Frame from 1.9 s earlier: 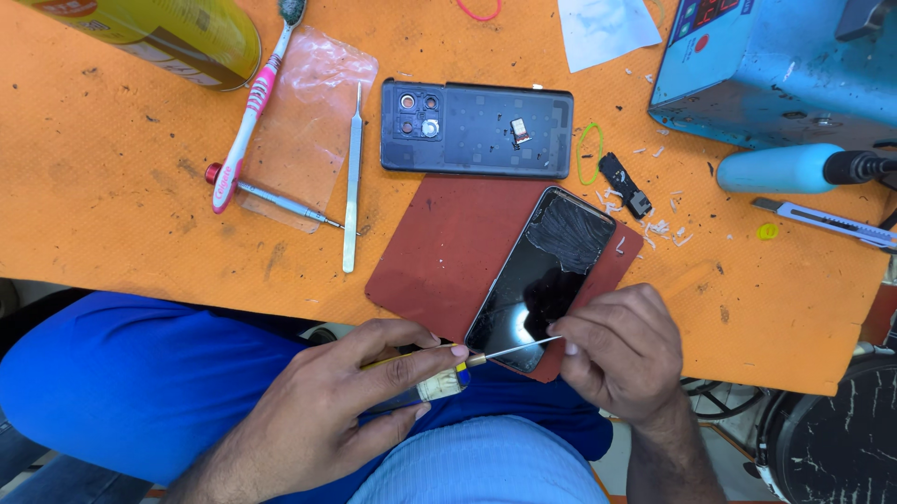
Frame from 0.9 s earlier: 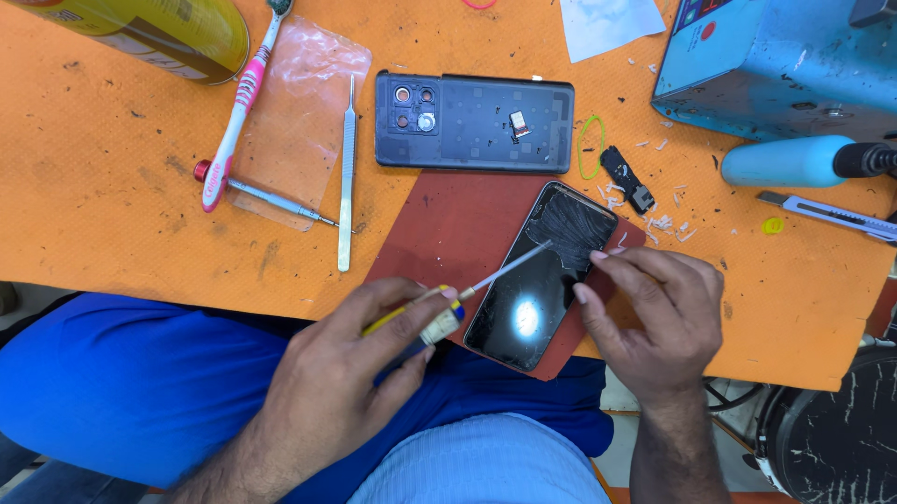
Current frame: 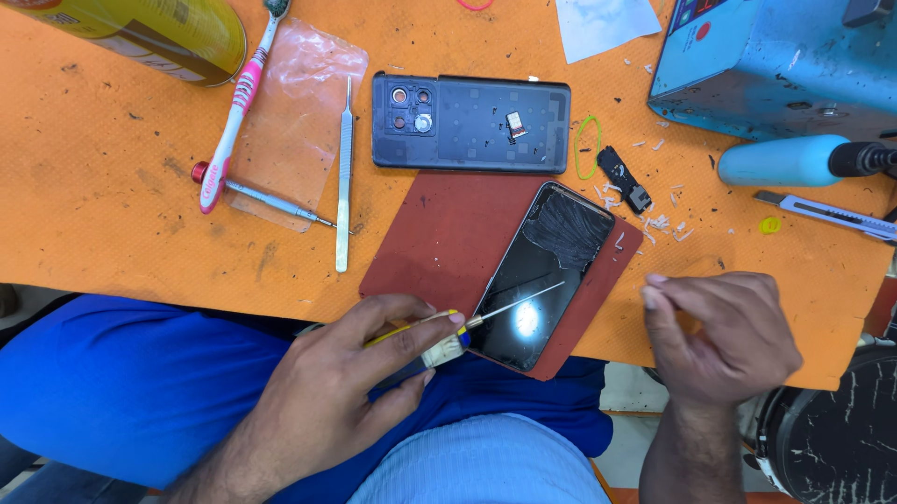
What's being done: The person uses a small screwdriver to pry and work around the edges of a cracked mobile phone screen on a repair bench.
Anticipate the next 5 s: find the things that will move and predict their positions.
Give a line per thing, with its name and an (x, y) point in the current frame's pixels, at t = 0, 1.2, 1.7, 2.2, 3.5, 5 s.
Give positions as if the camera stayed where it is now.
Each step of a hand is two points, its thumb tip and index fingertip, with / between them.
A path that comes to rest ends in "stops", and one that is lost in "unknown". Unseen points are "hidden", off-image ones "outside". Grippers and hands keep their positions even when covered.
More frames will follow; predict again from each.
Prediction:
blue and yellow electric screwdriver: (442, 347) (377, 325) (449, 371) (458, 325) (424, 358) (424, 313)
left hand: (421, 386)/(453, 320) (370, 356)/(378, 291) (423, 412)/(463, 347) (431, 368)/(471, 296) (397, 399)/(432, 338) (405, 358)/(424, 290)
right hand: (654, 279)/(670, 276) (551, 297)/(588, 254) (566, 332)/(573, 322) (690, 262)/(704, 263) (563, 322)/(572, 298) (564, 285)/(578, 269)

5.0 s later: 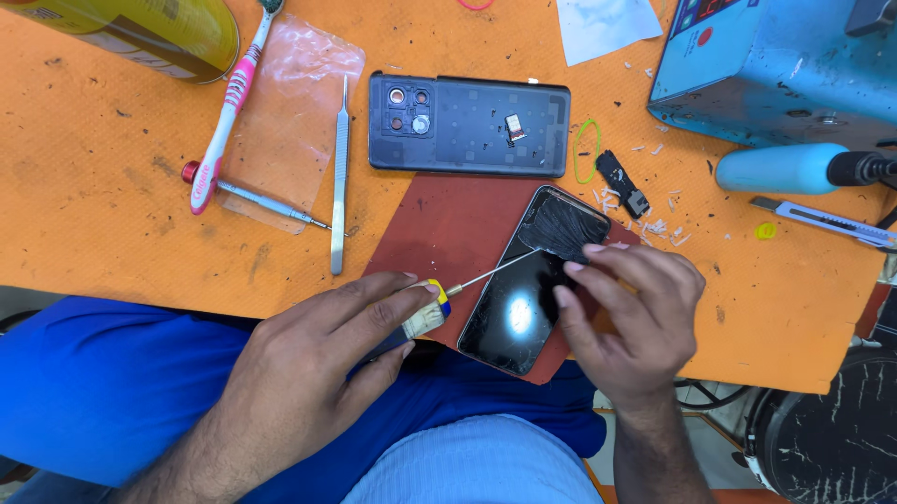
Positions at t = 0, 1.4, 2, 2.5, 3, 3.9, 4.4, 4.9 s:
blue and yellow electric screwdriver: (422, 315) (475, 345) (428, 298) (415, 283) (390, 276) (302, 244) (436, 311) (467, 342)
left hand: (402, 360)/(422, 291) (454, 390)/(504, 309) (394, 342)/(437, 267) (384, 329)/(424, 253) (356, 319)/(398, 241) (278, 294)/(311, 206) (406, 357)/(450, 280) (453, 407)/(500, 314)
right hand: (561, 287)/(576, 272) (614, 307)/(610, 307) (659, 244)/(672, 237) (551, 281)/(572, 255) (547, 282)/(568, 259) (548, 279)/(566, 256) (574, 290)/(589, 270) (600, 295)/(599, 293)

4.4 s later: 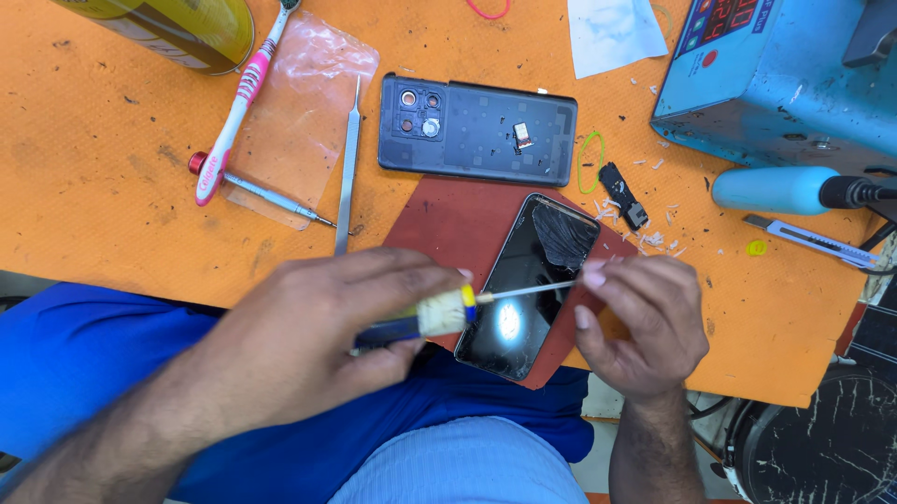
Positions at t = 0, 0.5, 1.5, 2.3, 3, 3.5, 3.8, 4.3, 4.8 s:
blue and yellow electric screwdriver: (440, 312) (470, 344) (428, 298) (414, 316) (434, 316) (393, 278) (391, 269) stops
left hand: (408, 357)/(456, 281) (454, 409)/(504, 317) (392, 342)/(448, 269) (372, 358)/(434, 291) (395, 356)/(457, 288) (361, 314)/(412, 253) (362, 304)/(409, 242) (364, 307)/(412, 244) (370, 305)/(416, 236)
right hand: (575, 296)/(591, 276) (599, 302)/(599, 299) (554, 287)/(568, 261) (575, 294)/(594, 272) (692, 252)/(691, 238) (548, 289)/(560, 263) stops

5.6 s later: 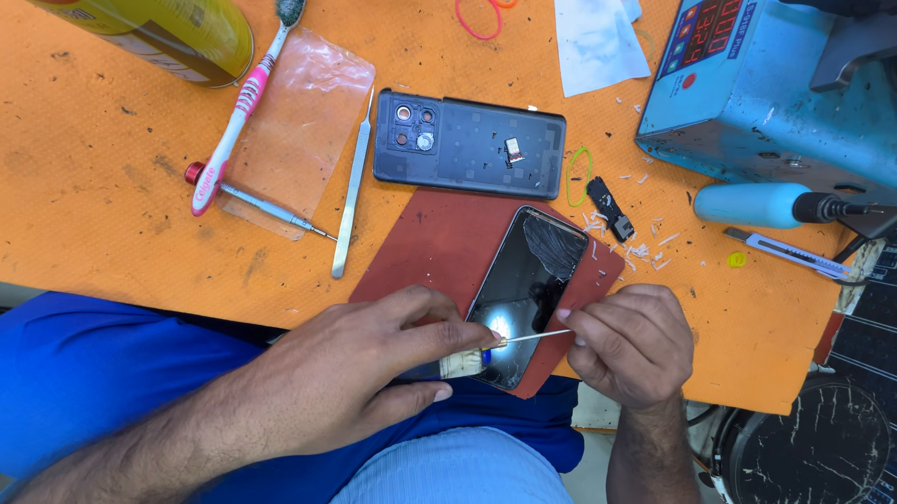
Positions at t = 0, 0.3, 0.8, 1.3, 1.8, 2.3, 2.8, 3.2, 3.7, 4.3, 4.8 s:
blue and yellow electric screwdriver: (461, 360) (467, 370) (455, 332) (451, 323) (363, 315) (469, 357) (485, 353) (457, 357) (462, 321) (419, 327) (430, 344)
left hand: (439, 404)/(490, 337) (439, 412)/(495, 345) (418, 375)/(474, 308) (416, 367)/(471, 296) (321, 367)/(382, 290) (447, 410)/(498, 333) (452, 401)/(513, 329) (425, 396)/(491, 332) (430, 364)/(481, 298) (380, 373)/(431, 306) (392, 390)/(451, 318)
right hand: (564, 325)/(573, 314) (644, 304)/(636, 303) (575, 287)/(640, 244) (535, 311)/(585, 253) (534, 309)/(579, 257) (568, 318)/(568, 306) (604, 301)/(603, 300) (693, 279)/(679, 279) (579, 284)/(620, 256) (538, 313)/(575, 260) (555, 312)/(578, 282)

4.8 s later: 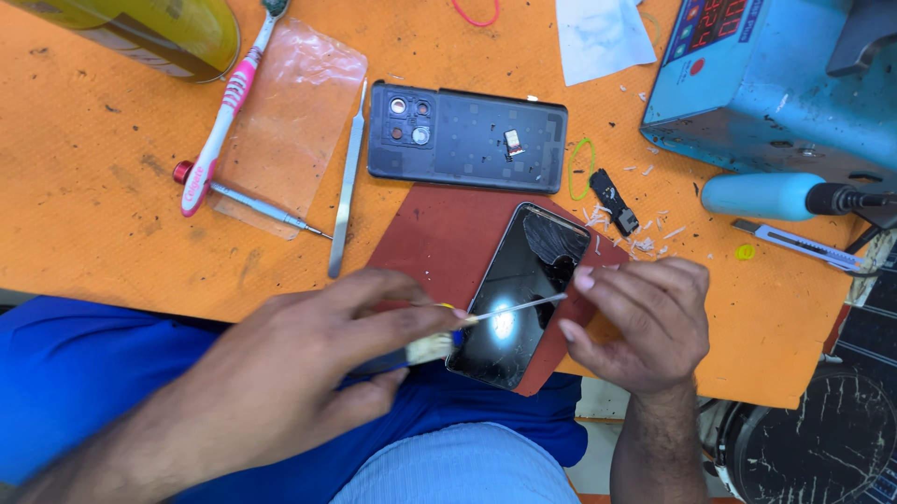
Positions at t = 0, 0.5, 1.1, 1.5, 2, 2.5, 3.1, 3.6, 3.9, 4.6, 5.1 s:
blue and yellow electric screwdriver: (429, 344) (471, 363) (469, 365) (436, 339) (443, 322) (386, 317) (456, 366) (444, 377) (438, 337) (411, 308) (358, 333)
left hand: (391, 392)/(450, 318) (465, 415)/(503, 340) (449, 411)/(503, 333) (407, 385)/(462, 312) (413, 367)/(460, 290) (352, 368)/(398, 293) (442, 416)/(486, 344) (426, 418)/(484, 351) (410, 378)/(460, 310) (384, 356)/(425, 279) (323, 380)/(374, 303)
right hand: (558, 309)/(582, 279) (572, 319)/(577, 311) (596, 304)/(602, 303) (653, 241)/(663, 245) (558, 289)/(555, 277) (556, 289)/(557, 275) (563, 322)/(558, 310) (706, 287)/(694, 287) (668, 257)/(680, 252) (551, 294)/(558, 272) (552, 291)/(562, 280)

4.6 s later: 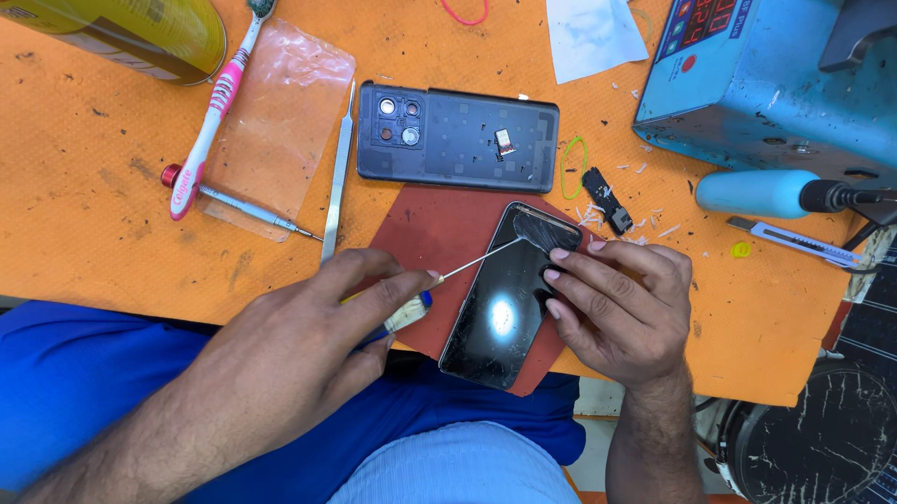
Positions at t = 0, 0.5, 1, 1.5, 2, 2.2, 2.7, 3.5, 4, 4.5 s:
blue and yellow electric screwdriver: (404, 311) (351, 336) (448, 353) (442, 361) (444, 329) (446, 321) (437, 311) (443, 362) (438, 357) (436, 317)
left hand: (377, 359)/(417, 282) (317, 384)/(367, 306) (434, 403)/(479, 327) (419, 404)/(478, 333) (412, 374)/(469, 302) (421, 365)/(469, 293) (410, 361)/(455, 282) (425, 414)/(474, 339) (418, 399)/(474, 327) (407, 365)/(452, 283)
right hand: (545, 294)/(551, 273) (546, 292)/(555, 281) (560, 310)/(549, 294) (652, 276)/(646, 282) (627, 246)/(642, 241) (568, 280)/(582, 279) (541, 294)/(553, 290) (559, 311)/(559, 299) (674, 271)/(665, 267) (631, 249)/(624, 243)

